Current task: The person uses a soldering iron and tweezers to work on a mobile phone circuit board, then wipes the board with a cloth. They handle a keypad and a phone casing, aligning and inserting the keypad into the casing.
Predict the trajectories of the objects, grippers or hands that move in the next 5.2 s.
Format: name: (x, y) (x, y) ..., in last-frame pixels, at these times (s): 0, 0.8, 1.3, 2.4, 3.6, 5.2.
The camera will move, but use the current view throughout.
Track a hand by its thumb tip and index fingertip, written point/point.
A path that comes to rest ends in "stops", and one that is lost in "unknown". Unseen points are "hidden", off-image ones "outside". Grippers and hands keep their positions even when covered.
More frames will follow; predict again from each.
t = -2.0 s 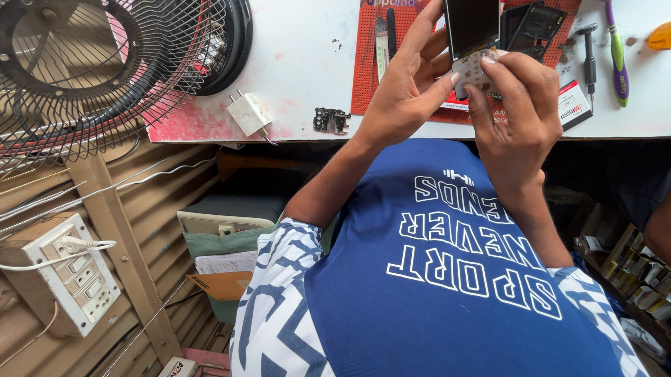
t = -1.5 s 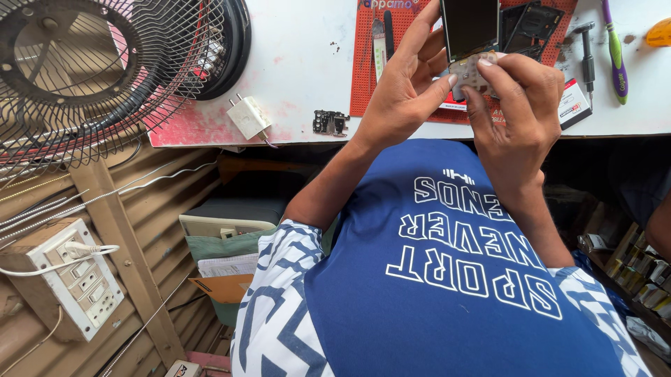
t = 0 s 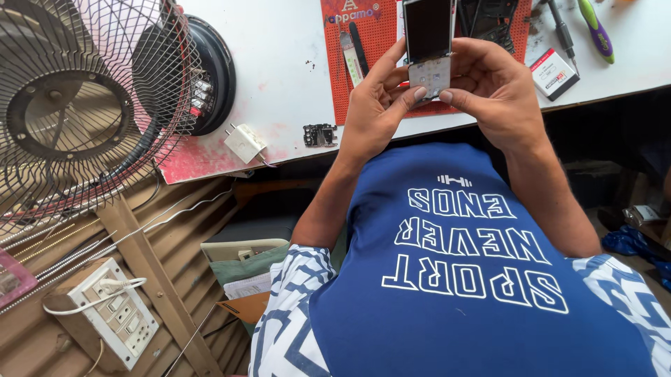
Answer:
phone circuit board with screen: (429, 48) (408, 57) (400, 60) (399, 39) (451, 53) (464, 85)
dark smartphone with lit screen: hidden hidden hidden (580, 111) (551, 112) hidden
left hand: (422, 90)/(408, 33) (413, 94)/(397, 48) (407, 94)/(393, 48) (404, 80)/(391, 31) (449, 96)/(445, 46) (468, 121)/(448, 80)
right hand: (442, 96)/(449, 42) (476, 171)/(469, 163) (471, 140)/(477, 110) (503, 157)/(557, 125) (560, 156)/(539, 125) (562, 148)/(562, 133)

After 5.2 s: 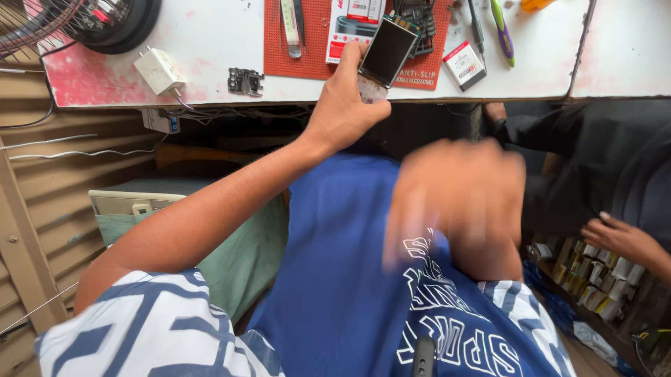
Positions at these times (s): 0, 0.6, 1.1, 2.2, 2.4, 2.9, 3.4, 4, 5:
phone circuit board with screen: (384, 61) (376, 35) (394, 37) (403, 56) (403, 57) (405, 63) (406, 61) (397, 95) (341, 32)
left hand: (385, 99)/(371, 53) (371, 74)/(363, 25) (379, 77)/(378, 6) (374, 85)/(393, 16) (371, 84)/(395, 16) (374, 82)/(401, 18) (383, 97)/(393, 20) (371, 95)/(377, 85) (336, 49)/(325, 36)
right hand: (470, 155)/(472, 142) outside (434, 27)/(423, 7) (451, 38)/(435, 19) (450, 40)/(434, 20) (454, 41)/(440, 23) (458, 37)/(450, 24) (446, 75)/(439, 65) (419, 48)/(444, 17)

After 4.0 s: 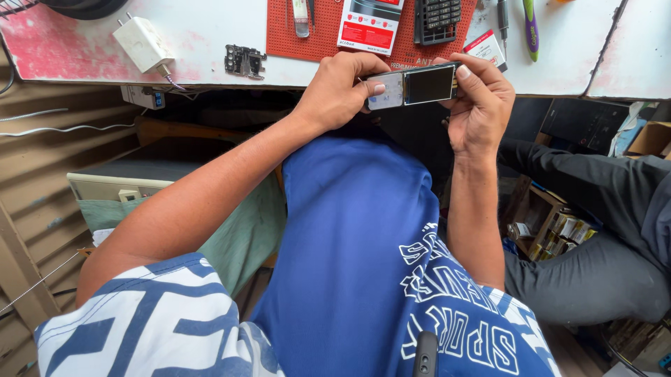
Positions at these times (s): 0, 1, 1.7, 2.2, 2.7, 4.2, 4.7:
phone circuit board with screen: (413, 87) (355, 10) (342, 23) stops
black phone front casing: (435, 13) (438, 13) (432, 31) (434, 40) (430, 43) (452, 40) (453, 37)
black rubber phone keypad: (441, 13) (455, 14) (441, 45) (431, 68) (428, 71) (441, 69) (441, 66)
left hand: (382, 83)/(389, 72) (345, 26)/(333, 10) (418, 24)/(426, 9) (418, 22)/(441, 25) (417, 26)/(431, 27) (424, 70)/(430, 57) (421, 67)/(430, 50)
right hand: (463, 66)/(456, 54) (435, 32)/outside (426, 65)/(465, 26) (480, 54)/(447, 41) (452, 66)/(443, 39) (474, 60)/(457, 50) (465, 68)/(463, 51)

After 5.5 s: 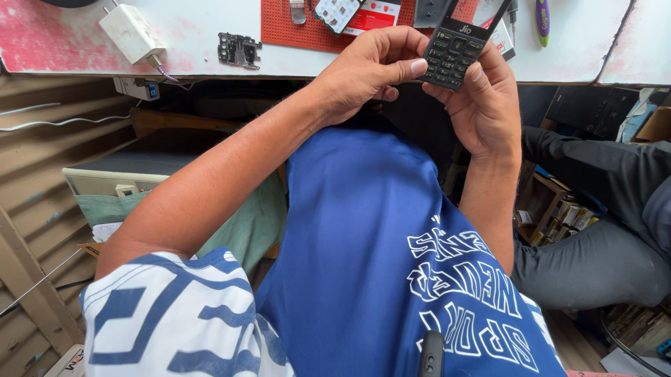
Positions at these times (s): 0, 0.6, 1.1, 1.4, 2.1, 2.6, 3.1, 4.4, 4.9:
black phone front casing: (465, 28) (452, 35) (456, 35) (453, 33) (469, 41) (562, 50) (572, 61) (505, 75) (540, 130)
black rubber phone keypad: (451, 59) (439, 66) (443, 66) (441, 65) (454, 76) (530, 101) (536, 112) (470, 94) (500, 175)
left hand: (426, 66)/(432, 58) (425, 46)/(433, 42) (427, 46)/(435, 39) (424, 44)/(433, 33) (434, 65)/(444, 48) (481, 94)/(494, 65) (495, 111)/(506, 78) (490, 124)/(484, 87) (360, 25)/outside
right hand: (476, 63)/(459, 41) (465, 68)/(452, 51) (475, 59)/(462, 51) (474, 59)/(461, 54) (490, 68)/(471, 52) (550, 136)/(578, 80) (550, 138)/(595, 89) (474, 121)/(515, 46) (528, 194)/(496, 112)

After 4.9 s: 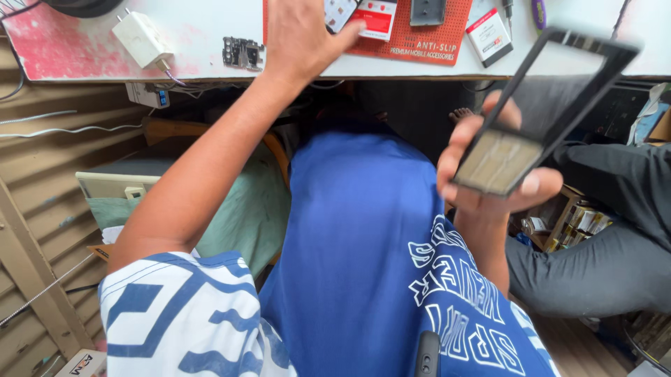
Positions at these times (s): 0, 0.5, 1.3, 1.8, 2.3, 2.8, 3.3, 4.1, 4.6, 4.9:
phone circuit board with screen: (341, 10) (357, 1) (504, 210) (444, 96) (464, 94) (471, 82) (477, 94) (527, 37) (552, 61) (570, 54)
black phone front casing: (537, 113) (519, 130) (565, 108) (606, 72) (644, 32) (577, 43) (632, 45) (595, 114) (601, 146) (609, 150)
black rubber phone keypad: (499, 161) (489, 169) (526, 141) (557, 97) (600, 57) (541, 76) (588, 72) (534, 119) (543, 130) (557, 134)
left hand: (358, 25)/outside (353, 18)/outside (410, 259)/(483, 182) (418, 160)/(436, 83) (439, 158)/(453, 82) (442, 150)/(459, 69) (446, 154)/(468, 76) (508, 73)/outside (529, 90)/(531, 20) (530, 127)/(542, 34)
right hand: (529, 179)/(491, 96) (520, 188)/(485, 120) (553, 159)/(544, 96) (469, 133)/(615, 72) (496, 88)/(648, 31) (441, 130)/(587, 56) (490, 110)/(621, 47) (560, 142)/(609, 91) (529, 154)/(640, 122) (542, 160)/(663, 122)

